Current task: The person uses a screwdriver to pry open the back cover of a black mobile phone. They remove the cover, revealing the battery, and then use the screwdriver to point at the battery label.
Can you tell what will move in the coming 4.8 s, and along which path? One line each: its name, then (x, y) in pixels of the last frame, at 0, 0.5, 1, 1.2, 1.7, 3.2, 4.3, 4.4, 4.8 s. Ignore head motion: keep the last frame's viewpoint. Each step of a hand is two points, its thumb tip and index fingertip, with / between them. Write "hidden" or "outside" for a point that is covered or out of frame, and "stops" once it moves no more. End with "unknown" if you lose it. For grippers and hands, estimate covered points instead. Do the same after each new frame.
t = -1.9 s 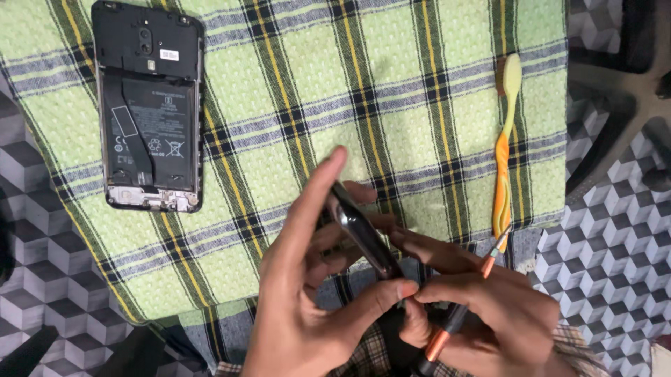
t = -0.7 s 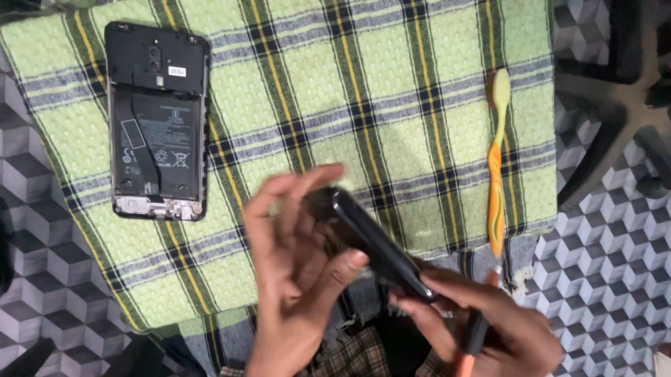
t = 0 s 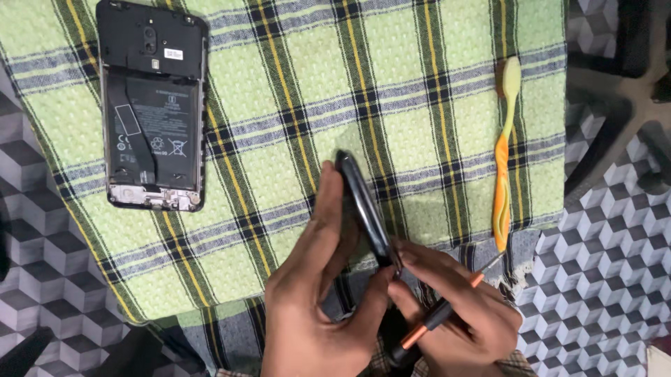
small glossy black phone: (368, 214) (368, 214) (374, 214) (381, 217) (381, 218) (395, 280) (374, 280) (375, 275) (379, 269)
orange and black screwdriver: (442, 309) (442, 308) (444, 292) (447, 289) (447, 289) (468, 307) (449, 327) (451, 323) (461, 330)
left hand: (381, 267)/(335, 180) (381, 274)/(336, 178) (390, 253)/(360, 142) (379, 242)/(385, 137) (368, 203)/(382, 153) (408, 288)/(395, 232) (399, 315)/(396, 266) (399, 312)/(397, 263) (398, 316)/(395, 283)
right hand: (387, 287)/(411, 256) (378, 285)/(408, 248) (392, 278)/(403, 246) (395, 278)/(403, 241) (389, 279)/(396, 244) (393, 312)/(410, 247) (383, 319)/(396, 271) (379, 322)/(395, 275) (389, 331)/(393, 291)

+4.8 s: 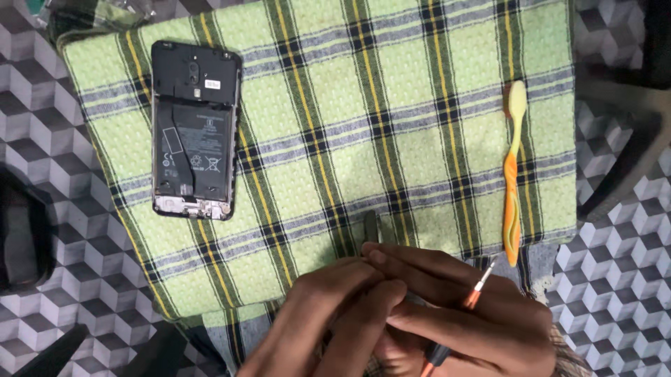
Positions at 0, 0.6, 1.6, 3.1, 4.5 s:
orange and black screwdriver: (449, 335) (457, 333) (464, 334) (458, 337) (468, 330)
left hand: (393, 320)/(391, 289) (381, 324)/(385, 299) (382, 343)/(381, 327) (351, 348)/(364, 322) (387, 338)/(372, 339)
right hand: (381, 333)/(385, 295) (386, 339)/(383, 300) (391, 359)/(402, 327) (376, 349)/(392, 326) (398, 340)/(419, 313)

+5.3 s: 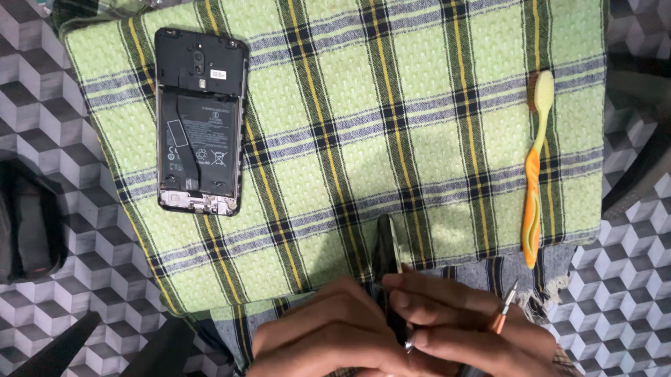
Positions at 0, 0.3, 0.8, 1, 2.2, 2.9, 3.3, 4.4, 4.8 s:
small glossy black phone: (394, 287) (391, 288) (392, 288) (394, 289) (343, 272) (338, 274) (345, 264) (351, 265) (307, 281)
orange and black screwdriver: (484, 348) (482, 349) (486, 349) (488, 349) (465, 348) (465, 347) (456, 342) (448, 336) (439, 344)
left hand: (412, 349)/(405, 347) (408, 348)/(392, 348) (404, 350)/(394, 348) (399, 340)/(386, 352) (351, 303)/(293, 196) (351, 277)/(285, 182) (369, 281)/(297, 185) (378, 288)/(336, 185) (252, 276)/(269, 213)
right hand: (420, 365)/(425, 335) (404, 353)/(426, 333) (412, 361)/(427, 334) (407, 360)/(430, 332) (386, 330)/(412, 307) (402, 318)/(409, 301) (400, 312)/(404, 291) (390, 318)/(408, 289) (385, 355)/(395, 305)

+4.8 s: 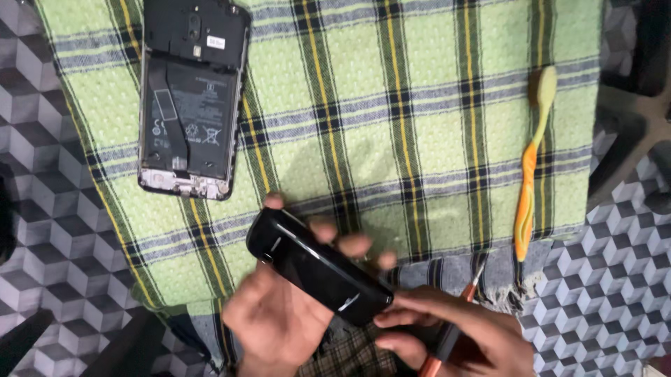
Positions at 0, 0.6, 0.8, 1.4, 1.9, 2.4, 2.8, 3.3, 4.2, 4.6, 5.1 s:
small glossy black phone: (320, 268) (358, 288) (362, 248) (355, 241) (353, 242) (358, 239) (378, 252) (390, 306) (384, 298) (386, 295) (383, 272)
orange and black screwdriver: (451, 331) (474, 353) (441, 325) (431, 295) (430, 295) (429, 294) (430, 323) (447, 318) (441, 313) (444, 315) (448, 336)
left hand: (266, 261)/(285, 193) (279, 245)/(284, 179) (352, 250)/(312, 178) (336, 243)/(337, 187) (326, 220)/(332, 190) (342, 202)/(347, 181) (382, 294)/(389, 258) (395, 358)/(404, 288) (391, 355)/(404, 280) (399, 343)/(403, 282) (392, 336)/(392, 312)
right hand: (395, 344)/(405, 294) (395, 347)/(407, 309) (386, 299)/(409, 278) (381, 296)/(393, 246) (377, 296)/(388, 250) (381, 288)/(393, 243) (372, 301)/(404, 256) (387, 324)/(414, 289) (376, 316)/(400, 283) (383, 306)/(405, 285) (383, 323)/(397, 307)

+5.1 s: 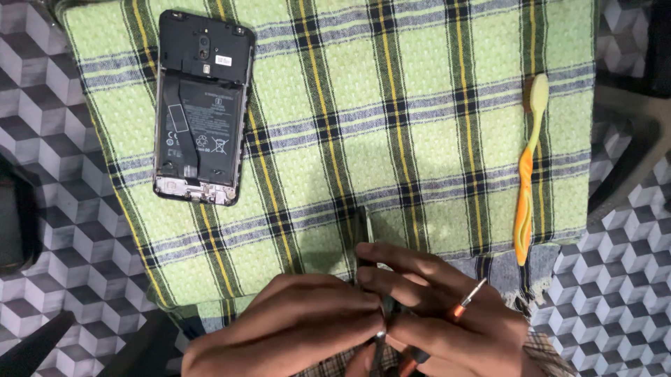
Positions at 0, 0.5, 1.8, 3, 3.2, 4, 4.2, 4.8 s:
small glossy black phone: (371, 276) (369, 273) (327, 218) (354, 228) (352, 227) (360, 224) (360, 226) (361, 230)
orange and black screwdriver: (434, 338) (432, 340) (417, 293) (490, 321) (494, 323) (499, 331) (503, 325) (490, 335)
left hand: (377, 336)/(376, 313) (373, 345)/(365, 332) (340, 235)/(283, 163) (364, 228)/(305, 162) (361, 227)/(304, 162) (373, 226)/(321, 166) (374, 229)/(324, 170) (377, 234)/(335, 176)
right hand: (372, 325)/(385, 310) (375, 338)/(394, 321) (368, 289)/(385, 255) (450, 286)/(448, 267) (449, 290)/(444, 276) (448, 304)/(435, 281) (458, 292)/(450, 282) (452, 301)/(449, 287)

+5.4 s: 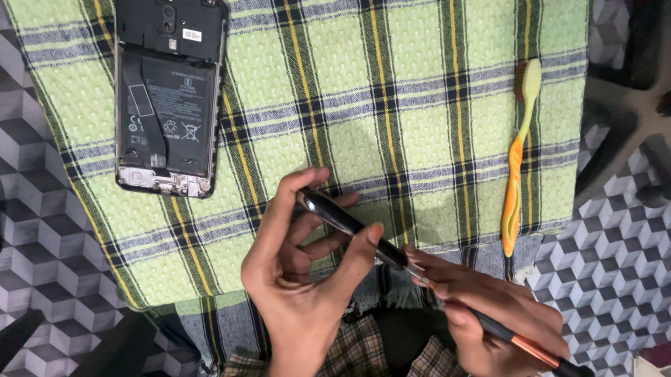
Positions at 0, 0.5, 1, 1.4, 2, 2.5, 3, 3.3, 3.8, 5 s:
small glossy black phone: (352, 228) (354, 228) (359, 228) (355, 231) (351, 231) (343, 254) (346, 249) (347, 249) (365, 247) (368, 241)
orange and black screwdriver: (496, 328) (491, 330) (478, 339) (474, 344) (478, 341) (452, 326) (450, 328) (452, 330) stops
left hand: (370, 232)/(316, 167) (370, 229)/(318, 166) (376, 234)/(330, 169) (369, 233)/(331, 171) (363, 232)/(323, 168) (342, 244)/(306, 162) (384, 288)/(294, 163) (386, 289)/(295, 165) (401, 294)/(320, 166) (405, 315)/(325, 164)
right hand: (451, 296)/(441, 279) (449, 291)/(439, 274) (426, 309)/(428, 285) (422, 301)/(425, 284) (427, 295)/(427, 282) (413, 314)/(422, 289) (404, 308)/(406, 285) (400, 316)/(406, 289) (401, 316)/(417, 292) (409, 315)/(423, 291)

